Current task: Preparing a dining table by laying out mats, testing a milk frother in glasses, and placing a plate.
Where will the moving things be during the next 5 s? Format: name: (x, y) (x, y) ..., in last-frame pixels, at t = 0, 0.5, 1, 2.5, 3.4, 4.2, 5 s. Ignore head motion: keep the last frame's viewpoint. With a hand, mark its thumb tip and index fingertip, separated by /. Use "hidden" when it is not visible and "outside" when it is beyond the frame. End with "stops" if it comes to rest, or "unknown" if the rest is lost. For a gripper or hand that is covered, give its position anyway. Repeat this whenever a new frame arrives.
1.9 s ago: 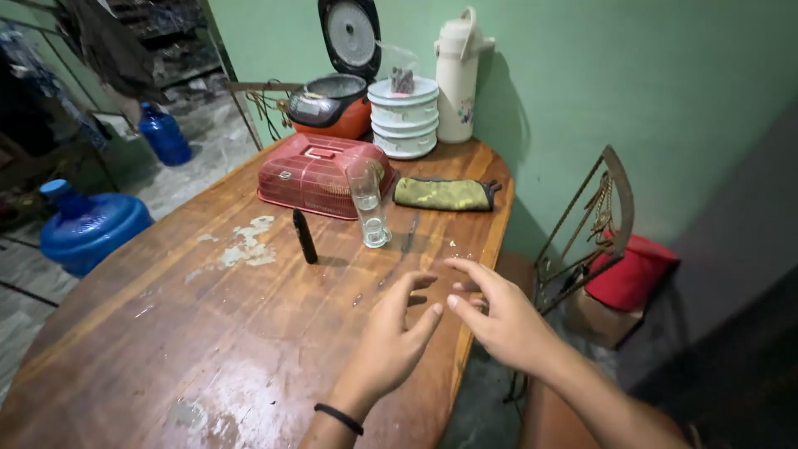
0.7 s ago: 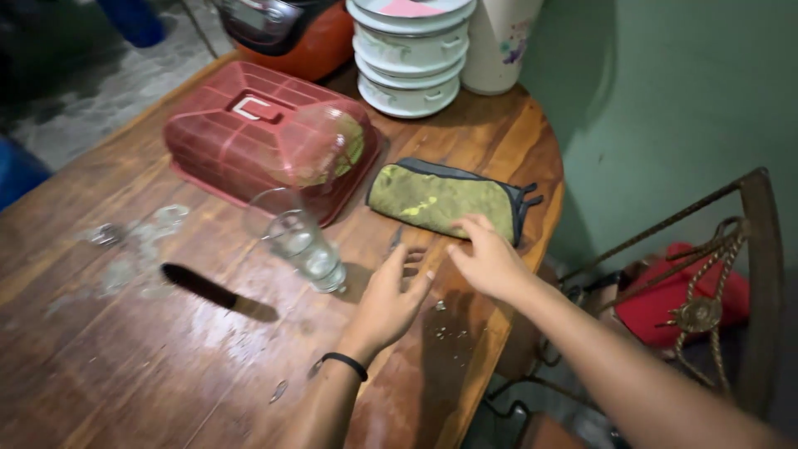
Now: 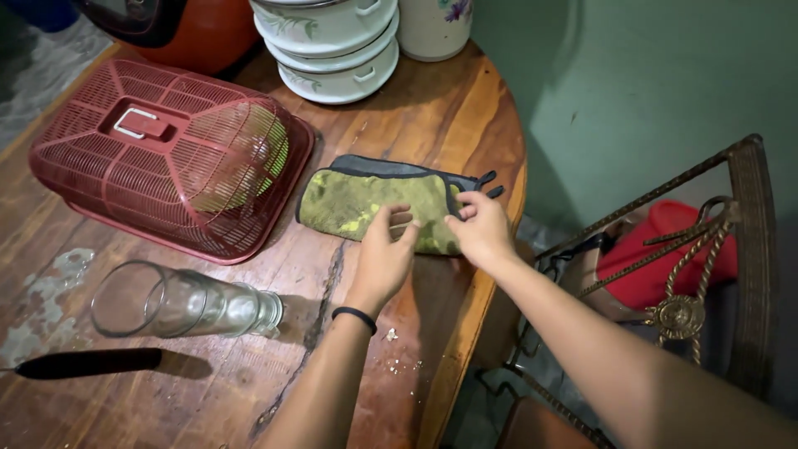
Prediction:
grey cloth mat with yellow underside: hidden (402, 221) (384, 225) (364, 299) outside outside outside
grey cloth mat with black trim: hidden (375, 249) (368, 278) hidden (425, 233) (425, 233) hidden
grey cloth mat with olive underside: (377, 207) (317, 222) hidden hidden hidden hidden hidden
left hand: (416, 222)/(406, 208) (368, 269)/(368, 271) (388, 333)/(383, 319) (332, 419)/(343, 388) outside outside outside
right hand: (447, 219)/(458, 199) (419, 282)/(427, 252) (437, 250)/(460, 230) (441, 274)/(429, 264) outside outside outside

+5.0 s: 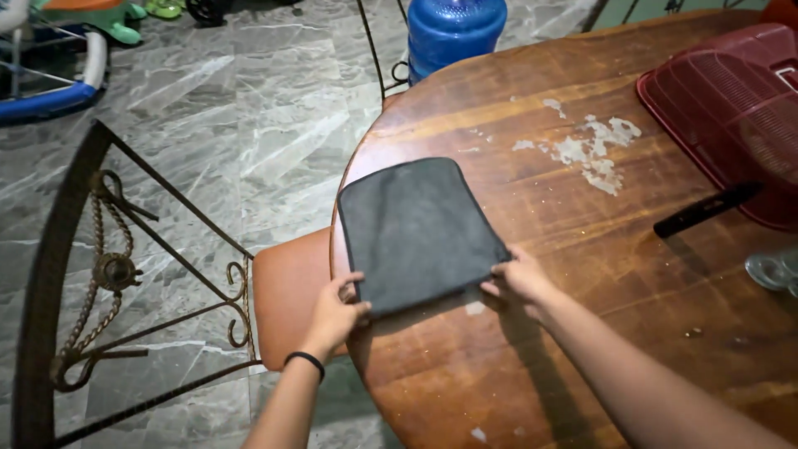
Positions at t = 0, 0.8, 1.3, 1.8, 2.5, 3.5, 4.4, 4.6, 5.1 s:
left hand: (369, 305)/(365, 276) (388, 302)/(374, 270) (427, 309)/(381, 243) (386, 251)/(349, 207) (377, 230)/(357, 204) (420, 309)/(371, 268) (652, 339)/(648, 334) (724, 358)/(716, 355) outside
right hand: (495, 265)/(489, 241) (490, 278)/(491, 240) (472, 281)/(475, 238) (430, 228)/(428, 194) (431, 210)/(430, 181) (474, 277)/(482, 235) (690, 378)/(678, 363) (761, 398)/(744, 380) outside

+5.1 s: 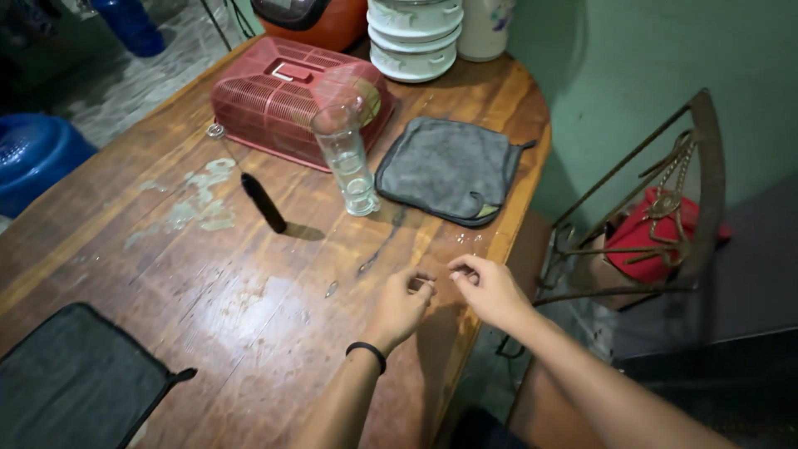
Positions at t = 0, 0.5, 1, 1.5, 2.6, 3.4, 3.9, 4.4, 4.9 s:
grey cloth mat with black trim: (444, 170) (444, 170) (450, 162) (458, 155) (461, 171) (453, 301) (397, 421) (349, 422) (378, 422)
left hand: (431, 284)/(433, 282) (480, 213)/(474, 206) (479, 212)/(466, 202) (497, 201)/(484, 198) (490, 173)/(495, 164) (440, 258)/(438, 248) (393, 446)/(376, 402) outside outside/(260, 448)
right hand: (454, 277)/(452, 268) (499, 203)/(496, 183) (499, 201)/(497, 182) (503, 188)/(500, 186) (502, 184)/(498, 196) (456, 287)/(406, 245) (351, 375)/(350, 376) (360, 312)/(359, 317) (379, 285)/(372, 301)

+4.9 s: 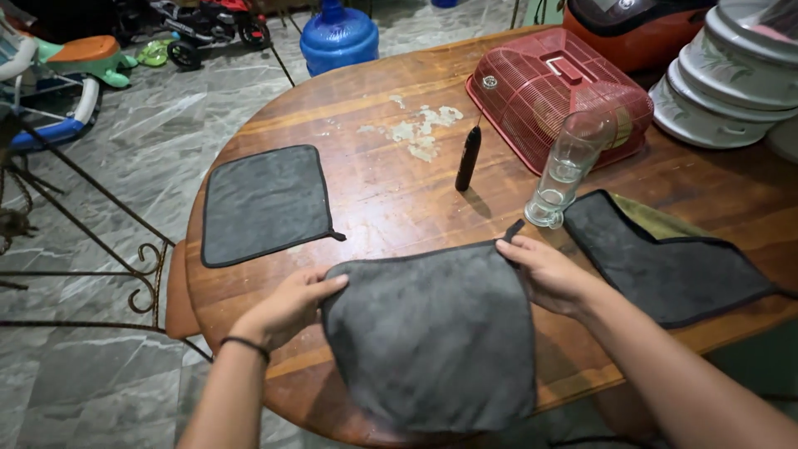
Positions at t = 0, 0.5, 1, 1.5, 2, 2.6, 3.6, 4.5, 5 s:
grey cloth mat with black trim: (433, 334) (421, 335) (430, 326) (430, 326) (421, 320) (422, 323) (433, 307) stops
left hand: (344, 281)/(357, 285) (345, 279)/(344, 279) (388, 304)/(386, 270) (405, 311)/(370, 269) (364, 351)/(340, 342) (373, 388)/(363, 360) (407, 344)/(393, 303) (410, 301)/(395, 268) (426, 318)/(415, 284)
right hand: (501, 245)/(486, 253) (473, 252)/(480, 254) (477, 277)/(490, 237) (452, 306)/(459, 253) (482, 334)/(502, 334) (504, 360)/(526, 329) (471, 300)/(467, 276) (457, 294)/(456, 255) (464, 297)/(466, 254)

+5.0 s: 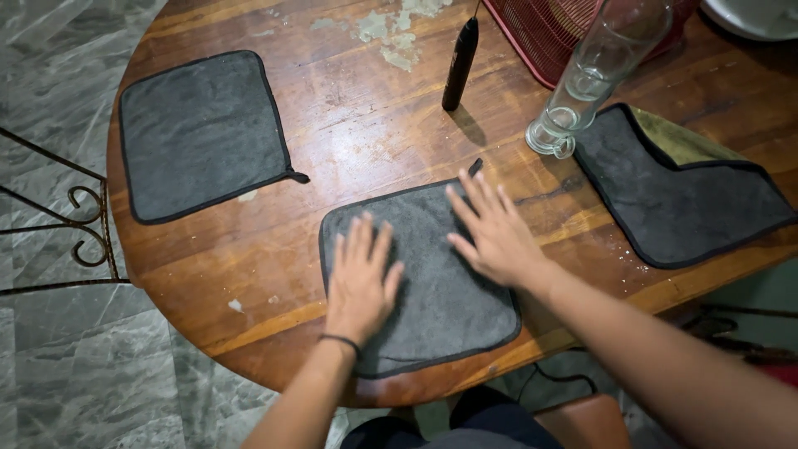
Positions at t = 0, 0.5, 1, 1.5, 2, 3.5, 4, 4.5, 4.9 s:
grey cloth mat with olive underside: (673, 190) (673, 190) (673, 190) (673, 190) (673, 190) (760, 127) (762, 115) outside (674, 175)
left hand: (400, 263)/(386, 222) (436, 330)/(423, 268) (439, 296)/(436, 275) (616, 202)/(618, 194) (671, 174)/(681, 157) (751, 28)/(730, 42) (752, 17)/(716, 46) (795, 93)/(761, 139) (614, 104)/(602, 134)
right hand: (447, 237)/(453, 182) (456, 289)/(453, 236) (504, 297)/(515, 267) (635, 216)/(636, 203) (712, 166)/(732, 145) outside outside outside outside

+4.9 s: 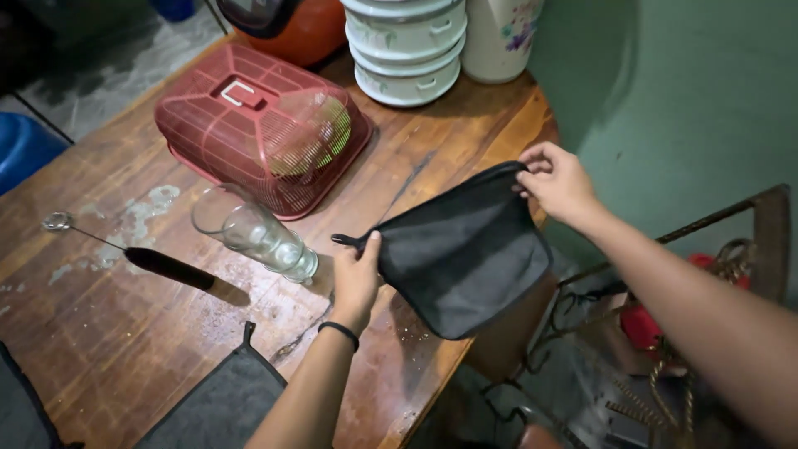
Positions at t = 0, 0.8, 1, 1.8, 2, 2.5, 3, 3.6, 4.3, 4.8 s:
grey cloth mat with olive underside: (461, 252) (410, 223) (421, 219) stops
left hand: (374, 233)/(385, 254) (337, 228)/(297, 203) (389, 239)/(376, 205) (453, 304)/(448, 285) (443, 299)/(448, 289) (445, 263)/(422, 223) (408, 222)/(391, 203) (406, 220)/(378, 189) (396, 214)/(366, 190) (462, 269)/(457, 230)
right hand: (519, 172)/(521, 164) (430, 187)/(410, 166) (413, 217)/(400, 190) (454, 220)/(450, 191) (466, 222)/(464, 192) (444, 216)/(434, 186) (445, 216)/(439, 182) (409, 181)/(404, 152) (408, 181)/(394, 162) (434, 204)/(422, 180)

